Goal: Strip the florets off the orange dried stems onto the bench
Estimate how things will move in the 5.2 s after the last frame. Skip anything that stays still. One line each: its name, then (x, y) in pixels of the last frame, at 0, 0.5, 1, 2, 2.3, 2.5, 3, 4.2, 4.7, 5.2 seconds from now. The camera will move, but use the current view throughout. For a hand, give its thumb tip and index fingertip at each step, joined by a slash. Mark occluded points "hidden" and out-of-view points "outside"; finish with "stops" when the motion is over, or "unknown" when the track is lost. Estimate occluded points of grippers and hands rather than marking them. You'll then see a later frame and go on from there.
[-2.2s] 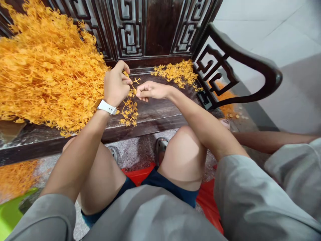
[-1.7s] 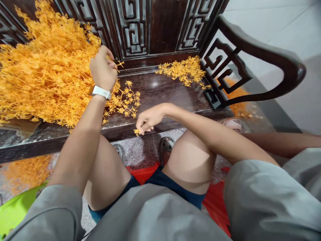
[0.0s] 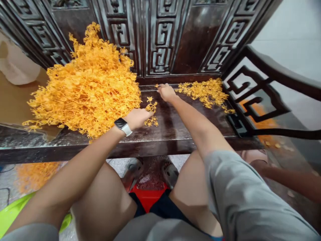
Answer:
orange dried flower stem: (151, 112) (152, 108) (152, 115) (164, 114) (167, 116) (166, 116) (164, 120) (161, 114) (163, 115) (160, 118)
left hand: (144, 117)/(150, 117) (150, 114)/(154, 116) (159, 108)/(161, 109) (175, 96)/(170, 95) (168, 101)/(167, 103) (165, 101)/(165, 103) (170, 100)/(168, 103) (162, 94)/(159, 97) (162, 96)/(159, 97) (161, 95)/(154, 95)
right hand: (158, 91)/(158, 92) (159, 86)/(158, 86) (190, 74)/(191, 76) (170, 98)/(172, 104) (168, 95)/(170, 103) (166, 96)/(166, 101) (179, 106)/(180, 108) (161, 105)/(163, 102) (156, 102)/(164, 106) (157, 120)/(160, 117)

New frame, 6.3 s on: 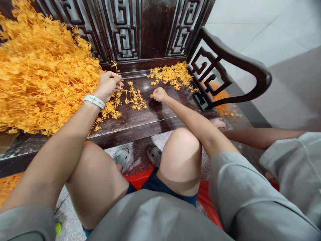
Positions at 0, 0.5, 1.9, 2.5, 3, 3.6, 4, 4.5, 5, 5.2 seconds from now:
orange dried flower stem: (124, 95) (130, 92) (131, 76) (138, 88) (125, 82) (130, 82) (132, 75) (132, 80) (133, 82) (132, 85)
left hand: (122, 76)/(119, 78) (128, 66)/(123, 71) (130, 65)/(128, 73) (137, 79)/(135, 83) (119, 72)/(120, 76) (133, 85)/(130, 77) (135, 84)/(132, 74) (130, 84)/(131, 73) (130, 82)/(131, 76) (130, 81)/(130, 77)
right hand: (149, 96)/(152, 97) (125, 92)/(132, 92) (152, 79)/(152, 90) (132, 84)/(139, 86) (151, 111)/(152, 109) (141, 77)/(140, 87) (127, 85)/(132, 87) (127, 79)/(135, 84) (128, 88)/(137, 88) (128, 90)/(136, 90)

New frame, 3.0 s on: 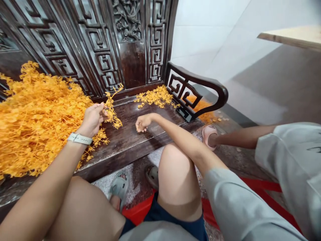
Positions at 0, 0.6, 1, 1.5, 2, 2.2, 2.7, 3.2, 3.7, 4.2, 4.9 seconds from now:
orange dried flower stem: (109, 112) (115, 111) (115, 106) (117, 109) (118, 110) (117, 113) (104, 112) (104, 112) (111, 107) (109, 108) (84, 104)
left hand: (104, 105)/(104, 108) (117, 113)/(115, 107) (119, 112)/(116, 105) (116, 112)/(115, 103) (115, 110)/(115, 105) (115, 110)/(115, 106) (102, 105)/(94, 105) (101, 101)/(95, 102) (110, 101)/(102, 101) (107, 98)/(99, 98) (72, 93)/(68, 94)
right hand: (139, 131)/(139, 130) (124, 105)/(125, 113) (112, 114)/(118, 115) (111, 110)/(119, 112) (114, 116)/(122, 114) (114, 117)/(121, 117) (126, 133)/(128, 125) (133, 102)/(134, 103) (115, 95)/(113, 109) (110, 108)/(116, 116) (101, 159)/(117, 151)

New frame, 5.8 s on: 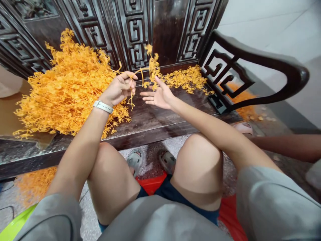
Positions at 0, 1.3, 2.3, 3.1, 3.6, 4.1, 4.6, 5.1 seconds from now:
orange dried flower stem: (143, 72) (153, 97) (148, 106) (152, 100) (151, 104) (146, 101) (150, 97) (152, 93)
left hand: (135, 84)/(135, 79) (160, 96)/(154, 94) (159, 87)/(152, 94) (153, 79)/(150, 83) (152, 81)/(145, 85) (149, 80)/(152, 81) (152, 73)/(147, 80) (157, 81)/(149, 78)

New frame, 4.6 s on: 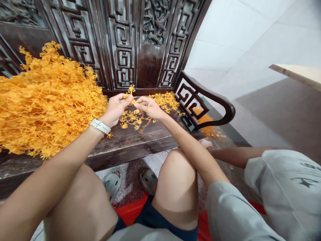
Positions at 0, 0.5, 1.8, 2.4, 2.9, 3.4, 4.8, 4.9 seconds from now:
orange dried flower stem: (133, 114) (136, 110) (135, 128) (131, 125) (134, 125) (130, 124) (142, 143) (139, 151)
left hand: (137, 95)/(132, 99) (141, 101)/(134, 97) (136, 86)/(139, 97) (134, 87)/(132, 99) (134, 88)/(132, 99) (135, 87)/(137, 95) (156, 78)/(152, 76) (154, 93)/(149, 90)
right hand: (133, 105)/(137, 106) (134, 93)/(138, 97) (129, 98)/(134, 107) (135, 95)/(141, 102) (135, 94)/(139, 99) (137, 88)/(141, 101) (121, 142)/(129, 142) (122, 151)/(130, 148)

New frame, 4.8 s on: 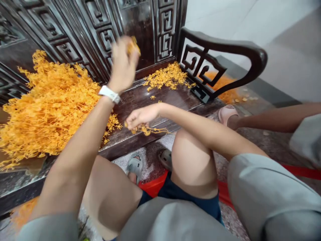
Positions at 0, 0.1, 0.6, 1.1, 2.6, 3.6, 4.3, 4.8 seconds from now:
orange dried flower stem: (146, 129) (146, 137) (144, 110) (134, 102) (130, 97) (145, 102) (144, 102) (142, 106)
left hand: (143, 53)/(138, 52) (148, 72)/(141, 71) (135, 95)/(134, 105) (122, 87)/(117, 90) (122, 76)/(117, 78) (143, 80)/(140, 85) (138, 80)/(137, 88) (127, 67)/(135, 89)
right hand: (125, 133)/(133, 131) (128, 140)/(137, 137) (138, 73)/(146, 82) (141, 74)/(142, 84) (131, 81)/(131, 80) (139, 64)/(142, 82) (131, 67)/(141, 82) (128, 71)/(137, 84)

